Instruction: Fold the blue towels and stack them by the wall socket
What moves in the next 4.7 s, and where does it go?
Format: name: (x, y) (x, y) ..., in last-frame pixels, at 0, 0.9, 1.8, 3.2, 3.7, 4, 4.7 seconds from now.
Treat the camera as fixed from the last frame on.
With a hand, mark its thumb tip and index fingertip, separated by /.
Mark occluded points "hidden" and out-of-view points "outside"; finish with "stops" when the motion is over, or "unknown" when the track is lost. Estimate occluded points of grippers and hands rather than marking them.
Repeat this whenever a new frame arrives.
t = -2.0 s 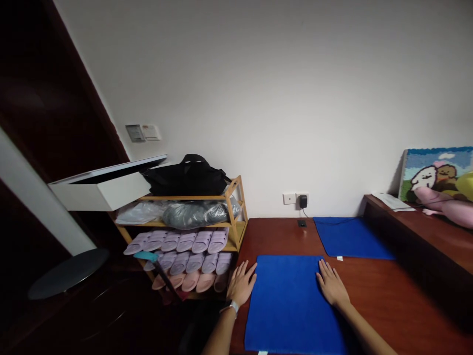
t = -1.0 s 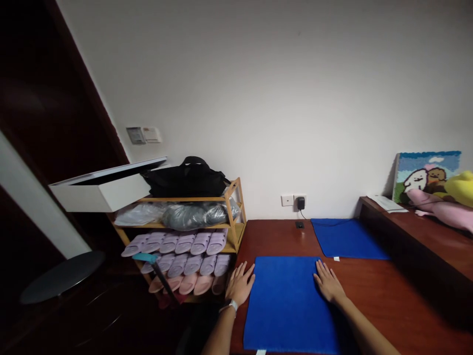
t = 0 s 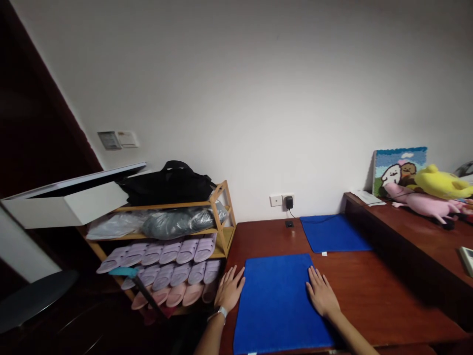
left hand: (243, 278)/(243, 267) (289, 285)/(285, 270) (244, 286)/(243, 275) (253, 300)/(246, 284) (254, 300)/(249, 283) (306, 313)/(300, 290) (261, 326)/(252, 305)
right hand: (307, 283)/(309, 269) (307, 282)/(308, 268) (309, 294)/(311, 279) (313, 302)/(314, 284) (315, 317)/(316, 296) (315, 317)/(315, 296) (315, 311)/(316, 293)

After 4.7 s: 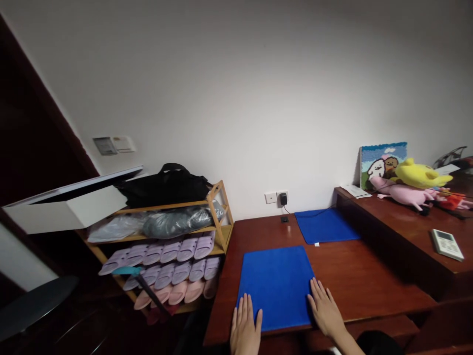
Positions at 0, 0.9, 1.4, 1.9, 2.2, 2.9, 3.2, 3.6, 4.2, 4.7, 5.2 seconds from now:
left hand: (259, 311)/(250, 294) (294, 286)/(289, 271) (247, 288)/(242, 275) (248, 285)/(242, 272) (293, 279)/(289, 263) (246, 279)/(241, 267) (246, 279)/(241, 267) (244, 275)/(241, 265) (266, 259)/(261, 250) (236, 274)/(234, 265) (237, 274)/(235, 266)
right hand: (308, 294)/(309, 279) (306, 284)/(307, 271) (306, 282)/(307, 269) (300, 271)/(302, 259) (300, 271)/(302, 259) (300, 271)/(302, 259) (298, 258)/(300, 248) (296, 257)/(299, 247) (296, 256)/(299, 246) (296, 257)/(299, 247) (301, 267)/(303, 256)

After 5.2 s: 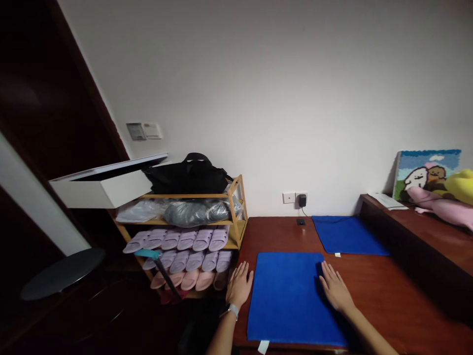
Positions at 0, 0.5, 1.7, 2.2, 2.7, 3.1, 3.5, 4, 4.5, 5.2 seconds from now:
left hand: (251, 271)/(249, 262) (252, 268)/(251, 260) (262, 286)/(256, 271) (259, 280)/(255, 268) (311, 308)/(307, 284) (262, 298)/(257, 279) (262, 299)/(257, 279) (261, 294)/(258, 277) (307, 290)/(301, 273) (260, 283)/(258, 269)
right hand: (319, 275)/(321, 263) (320, 282)/(322, 268) (323, 290)/(324, 275) (328, 307)/(329, 288) (328, 306)/(328, 288) (329, 307)/(329, 289) (324, 288)/(324, 273) (321, 284)/(323, 270) stops

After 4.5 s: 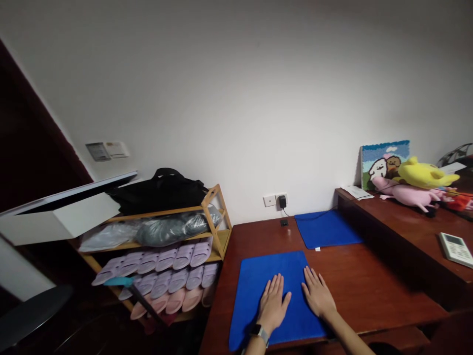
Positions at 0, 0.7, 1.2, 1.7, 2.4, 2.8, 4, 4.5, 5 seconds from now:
left hand: (289, 292)/(283, 275) (243, 293)/(242, 278) (240, 291)/(241, 278) (293, 282)/(289, 266) (241, 283)/(240, 272) (237, 277)/(239, 268) (238, 282)/(235, 272) (237, 284)/(236, 274) (247, 274)/(248, 266)
right hand: (303, 283)/(305, 268) (303, 281)/(305, 268) (299, 269)/(302, 258) (299, 269)/(301, 257) (299, 265)/(300, 255) (298, 262)/(300, 252) (298, 262)/(300, 252) (299, 265)/(301, 254) (299, 270)/(302, 258)

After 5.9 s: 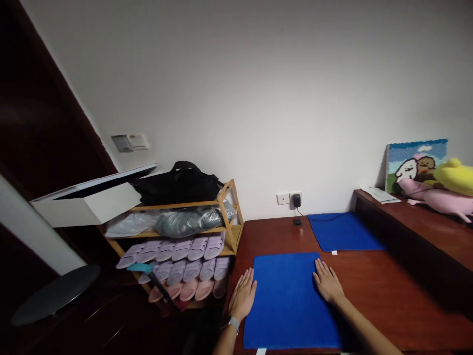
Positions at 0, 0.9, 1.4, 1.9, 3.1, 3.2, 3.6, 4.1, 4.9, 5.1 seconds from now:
left hand: (255, 281)/(254, 269) (302, 270)/(301, 256) (262, 266)/(258, 256) (260, 285)/(257, 271) (271, 291)/(264, 275) (265, 293)/(257, 277) (264, 293)/(257, 278) (318, 312)/(313, 288) (268, 321)/(262, 298) (272, 322)/(267, 299)
right hand: (314, 271)/(316, 260) (312, 263)/(314, 252) (312, 262)/(314, 252) (312, 263)/(314, 253) (315, 278)/(318, 265) (316, 279)/(318, 265) (321, 296)/(323, 280) (321, 297)/(322, 280) (327, 321)/(326, 300) (327, 320)/(327, 300)

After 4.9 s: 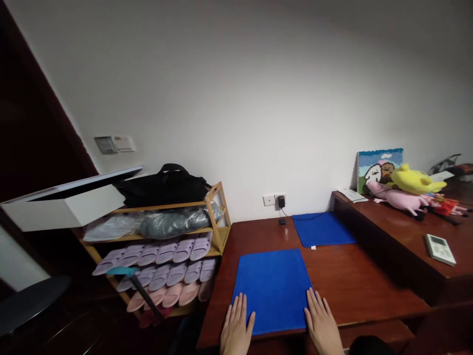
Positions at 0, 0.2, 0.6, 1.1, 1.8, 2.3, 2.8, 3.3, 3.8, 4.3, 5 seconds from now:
left hand: (251, 314)/(247, 293) (255, 314)/(252, 294) (302, 325)/(298, 298) (245, 324)/(238, 304) (304, 301)/(301, 282) (252, 308)/(246, 291) (254, 304)/(249, 287) (291, 289)/(286, 275) (243, 295)/(239, 281) (243, 293)/(239, 279) (261, 280)/(256, 269)
right hand: (305, 308)/(305, 291) (305, 308)/(306, 291) (306, 311)/(305, 294) (306, 309)/(306, 292) (306, 301)/(303, 284) (304, 297)/(306, 282) (301, 284)/(302, 271) (301, 285)/(301, 272) unknown

